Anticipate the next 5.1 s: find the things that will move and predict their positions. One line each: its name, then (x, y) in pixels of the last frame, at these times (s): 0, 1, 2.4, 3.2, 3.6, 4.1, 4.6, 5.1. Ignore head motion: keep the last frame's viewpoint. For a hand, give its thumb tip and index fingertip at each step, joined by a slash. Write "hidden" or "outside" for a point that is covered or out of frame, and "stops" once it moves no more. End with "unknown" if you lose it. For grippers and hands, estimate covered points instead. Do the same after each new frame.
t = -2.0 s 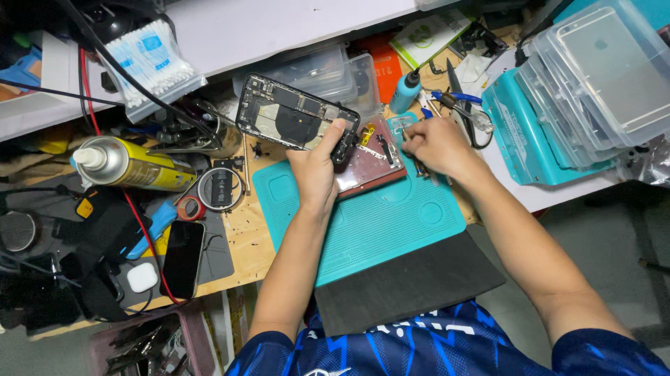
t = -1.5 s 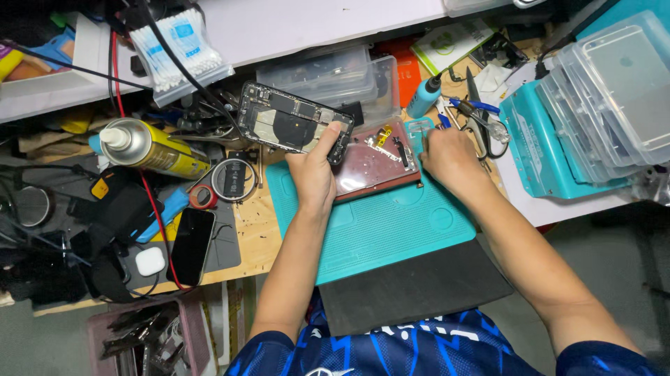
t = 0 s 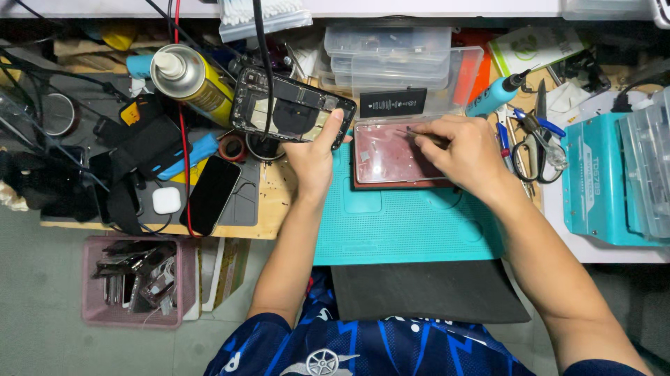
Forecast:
opened black smartphone chassis: (292, 109) (284, 109) (322, 115) (320, 114) (323, 114) (331, 112) (336, 112) (357, 116)
bronze precision screwdriver: (431, 137) (400, 132) (424, 134) (427, 135) (428, 136) (437, 133) stops
left hand: (337, 111)/(327, 103) (327, 111)/(319, 105) (367, 125)/(361, 119) (367, 126)/(359, 121) (370, 125)/(363, 121) (379, 124)/(371, 118) (382, 122)/(374, 116) (396, 122)/(385, 118)
right hand: (420, 140)/(418, 128) (387, 134)/(388, 127) (409, 130)/(408, 117) (413, 133)/(411, 119) (418, 132)/(415, 119) (426, 132)/(424, 118) (428, 133)/(426, 119) (433, 136)/(432, 121)

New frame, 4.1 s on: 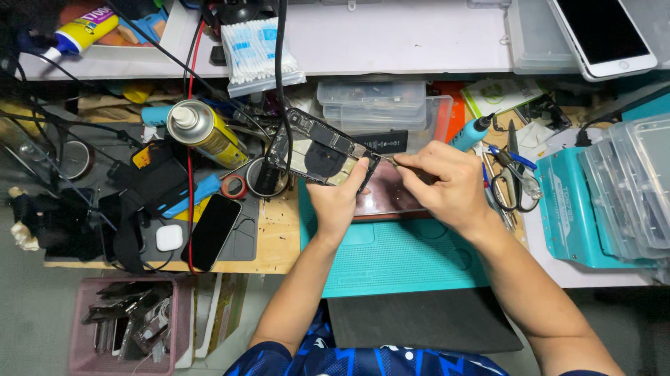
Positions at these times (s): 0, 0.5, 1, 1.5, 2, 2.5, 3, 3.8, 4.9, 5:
opened black smartphone chassis: (322, 153) (327, 152) (345, 155) (358, 151) (357, 152) (361, 153) (385, 157) (396, 160) (372, 155) (355, 141)
bronze precision screwdriver: (412, 168) (414, 167) (413, 168) (426, 166) (430, 167) (439, 167) (458, 170) (464, 171) (441, 164) (442, 159)
left hand: (364, 161)/(357, 157) (367, 160)/(360, 155) (379, 160)/(369, 157) (390, 158)/(380, 151) (391, 160)/(379, 154) (395, 160)/(384, 152) (414, 160)/(409, 155) (423, 162)/(416, 156) (402, 155)/(392, 142) (394, 147)/(383, 138)
right hand: (403, 167)/(400, 156) (405, 168)/(403, 156) (409, 170)/(407, 158) (419, 167)/(422, 157) (420, 166)/(423, 157) (427, 163)/(432, 153) (444, 166)/(452, 158) (451, 166)/(453, 162) (428, 161)/(436, 153) (434, 159)/(439, 150)

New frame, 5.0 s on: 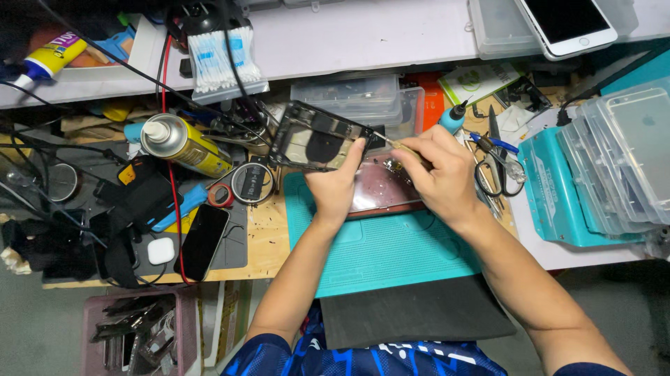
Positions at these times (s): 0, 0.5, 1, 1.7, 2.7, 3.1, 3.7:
opened black smartphone chassis: (322, 140) (334, 143) (334, 148) (341, 159) (337, 152) (345, 167) (357, 153)
bronze precision screwdriver: (408, 151) (420, 138) (421, 139) (416, 140) (419, 141) (415, 147) (439, 140)
left hand: (362, 143)/(350, 135) (371, 155)/(363, 139) (374, 162)/(365, 148) (373, 165)/(375, 154) (366, 163)/(364, 148) (378, 169)/(381, 159) (387, 162)/(394, 151)
right hand: (401, 151)/(405, 143) (398, 150)/(397, 150) (400, 152)/(399, 151) (387, 152)/(394, 149) (396, 153)/(396, 146) (387, 158)/(402, 163) (414, 150)/(415, 150)

